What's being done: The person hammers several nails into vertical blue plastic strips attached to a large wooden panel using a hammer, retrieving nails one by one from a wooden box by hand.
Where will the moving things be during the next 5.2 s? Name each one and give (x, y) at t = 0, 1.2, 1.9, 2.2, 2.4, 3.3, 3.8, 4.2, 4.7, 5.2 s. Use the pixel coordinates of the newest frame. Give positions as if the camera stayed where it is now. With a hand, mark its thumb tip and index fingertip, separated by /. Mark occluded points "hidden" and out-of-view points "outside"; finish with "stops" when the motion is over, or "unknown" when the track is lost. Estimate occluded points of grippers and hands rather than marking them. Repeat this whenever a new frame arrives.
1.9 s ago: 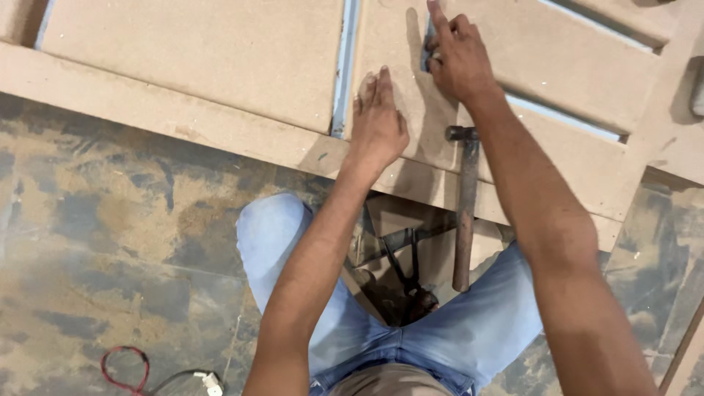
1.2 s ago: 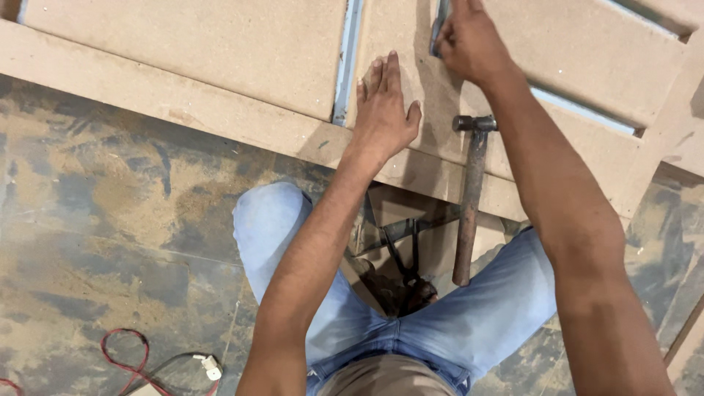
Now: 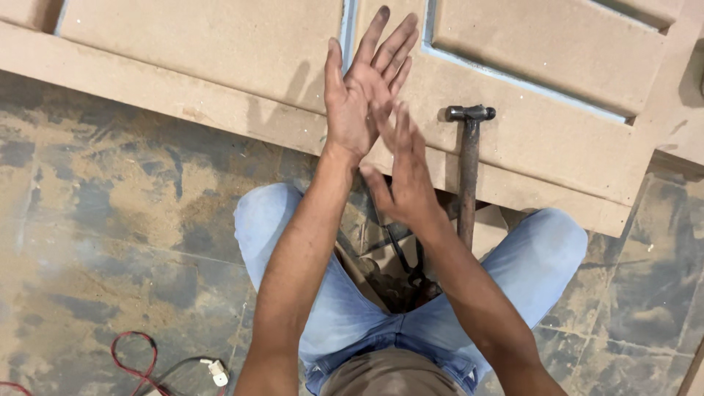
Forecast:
ball-peen hammer: (469, 181) (469, 181) (455, 154) (448, 158) (430, 155) (397, 129) (386, 130) (389, 122) (410, 123) (410, 123)
left hand: (331, 48)/(387, 14) (336, 30)/(306, 10) (333, 88)/(332, 79) (343, 108)/(355, 72) (344, 119)/(354, 83) (336, 136)/(330, 99) (332, 137)/(326, 99) (334, 126)/(330, 94) (325, 5)/outside outside
right hand: (358, 164)/(403, 106) (377, 163)/(395, 105) (441, 161)/(466, 137) (449, 149)/(452, 129) (423, 154)/(439, 116) (400, 162)/(412, 158) (390, 158)/(403, 156) (386, 149)/(396, 148) (474, 90)/(495, 71) unknown

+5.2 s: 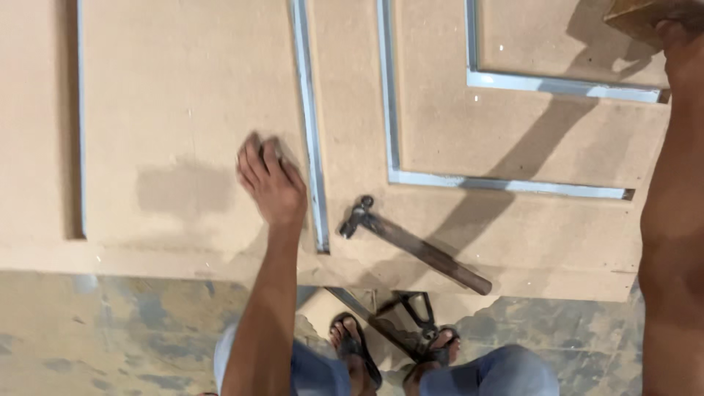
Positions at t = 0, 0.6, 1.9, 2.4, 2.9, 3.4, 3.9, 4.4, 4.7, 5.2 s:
ball-peen hammer: (416, 246) (416, 246) (416, 246) (491, 188) (467, 218) (428, 219) (408, 221) (398, 219) (398, 217) (415, 214)
wooden box of nails: hidden (533, 69) (252, 170) stops
small steel nail: hidden hidden hidden hidden (260, 247) (294, 188) (288, 189) (297, 178) stops
left hand: (283, 158)/(270, 136) (281, 135)/(267, 110) (205, 21)/(204, 30) (151, 192)/(155, 194) (285, 191)/(282, 184) (302, 148)/(299, 142) (291, 149)/(289, 143) (299, 145)/(298, 139) stops

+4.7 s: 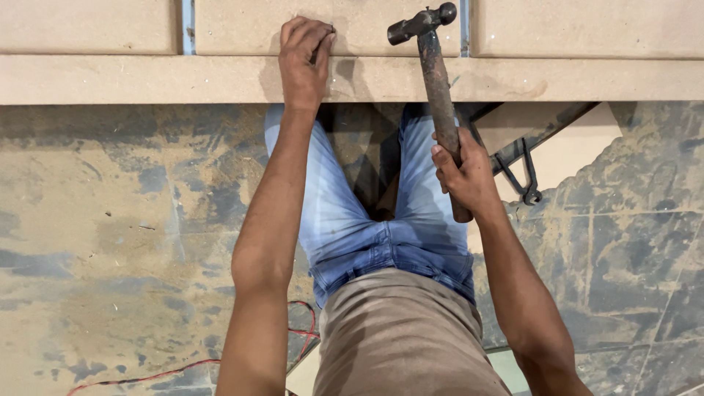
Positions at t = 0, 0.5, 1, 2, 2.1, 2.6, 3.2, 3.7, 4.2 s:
ball-peen hammer: (442, 110) (462, 98) (427, 100) (396, 82) (405, 82) (405, 81) (437, 62) (400, 69) (409, 53)
small steel nail: (332, 27) (331, 28) (331, 26) (334, 37) (338, 39) (335, 46) (346, 32) stops
left hand: (329, 38)/(329, 31) (329, 36)/(328, 28) (330, 35)/(331, 29) (337, 48)/(336, 40) (337, 48)/(335, 38) (335, 54)/(334, 43) (335, 57)/(334, 42) (333, 73)/(323, 35) (336, 75)/(322, 35)
right hand: (434, 149)/(436, 140) (451, 130)/(453, 123) (426, 134)/(433, 127) (407, 112)/(427, 108) (411, 114)/(431, 110) (416, 126)/(435, 118) (420, 109)/(438, 99) (409, 97)/(429, 84) (422, 100)/(440, 84)

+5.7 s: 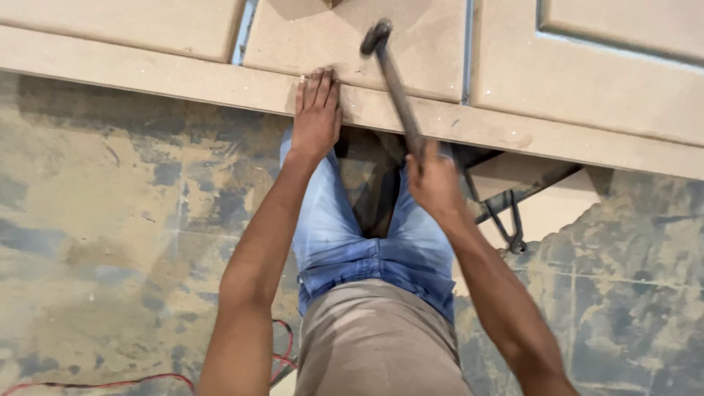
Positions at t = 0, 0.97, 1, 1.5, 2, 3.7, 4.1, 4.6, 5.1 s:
ball-peen hammer: (404, 110) (400, 118) (396, 120) (414, 105) (464, 124) (455, 130) (446, 140) (471, 132) (443, 128)
small steel nail: hidden hidden hidden hidden hidden hidden outside (394, 19) outside
left hand: (337, 113)/(332, 82) (323, 111)/(335, 83) (323, 111)/(335, 83) (327, 103)/(336, 81) (325, 110)/(336, 86) outside outside (376, 37)/(380, 27) (390, 4)/outside
right hand: (405, 157)/(421, 145) (410, 167)/(422, 152) (406, 168)/(419, 151) (413, 164)/(430, 149) (426, 167)/(445, 155) (430, 143)/(430, 150) (426, 148)/(425, 157) (455, 145)/(452, 152) (429, 143)/(428, 147)

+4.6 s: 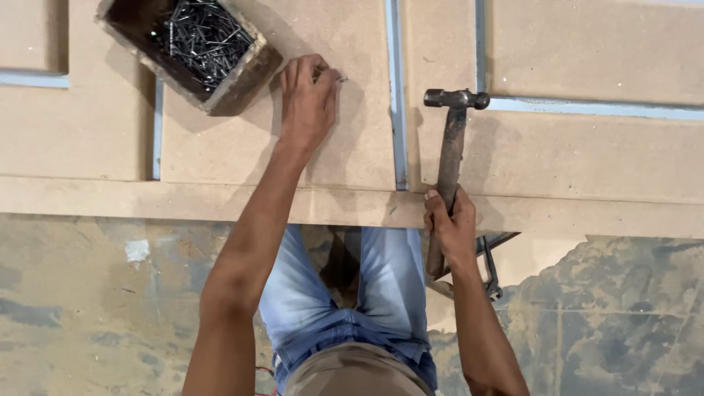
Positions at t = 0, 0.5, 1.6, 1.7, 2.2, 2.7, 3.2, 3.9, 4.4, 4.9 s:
ball-peen hammer: (448, 176) (417, 176) (400, 77) (387, 103) (392, 98) (398, 80) (449, 51) (468, 83) (387, 73) (466, 61)
small steel nail: (342, 78) (340, 54) (339, 53) (336, 55) (339, 57) (326, 59) (321, 54) (321, 54) hidden hidden
left hand: (334, 88)/(336, 78) (343, 55)/(341, 46) (341, 60)/(342, 51) (342, 59)/(342, 49) (337, 63)/(339, 52) (337, 64)/(337, 55) (172, 41)/(165, 33) (205, 57)/(186, 41) (185, 44)/(179, 39) (270, 110)/(264, 96)
right hand: (432, 191)/(431, 199) (403, 193)/(404, 196) (396, 129)/(415, 124) (393, 131)/(411, 129) (391, 133)/(409, 131) (401, 137)/(420, 131) (390, 109)/(411, 100) (395, 114)/(413, 107) (389, 116)/(405, 106) (393, 120)/(413, 109)

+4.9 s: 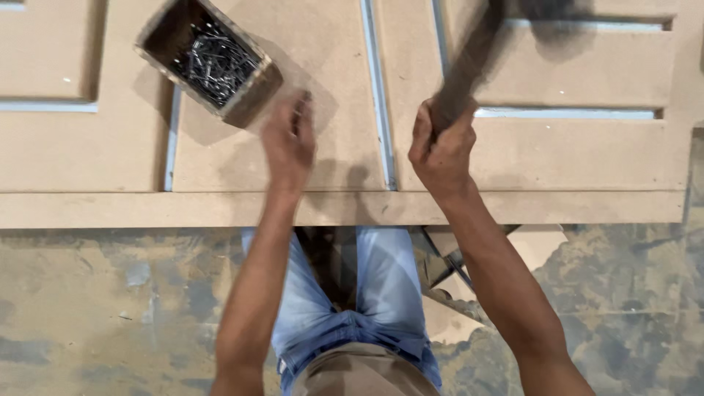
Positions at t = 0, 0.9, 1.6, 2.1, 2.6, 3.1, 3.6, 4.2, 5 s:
ball-peen hammer: (471, 64) (400, 76) (393, 84) (424, 64) (427, 59) (423, 85) (414, 23) (453, 14) outside
small steel nail: hidden (326, 123) (329, 117) outside outside outside outside outside outside
left hand: (308, 106)/(305, 93) (328, 129)/(325, 121) (328, 127)/(326, 120) (345, 0)/outside outside outside outside outside (350, 81)/(344, 53)
right hand: (411, 115)/(427, 105) (404, 123)/(419, 117) (397, 116)/(411, 109) (413, 85)/(414, 95) (415, 85)/(413, 94) (417, 109)/(420, 111) (420, 63)/(433, 63) (427, 63)/(443, 60) (428, 47)/(441, 42)

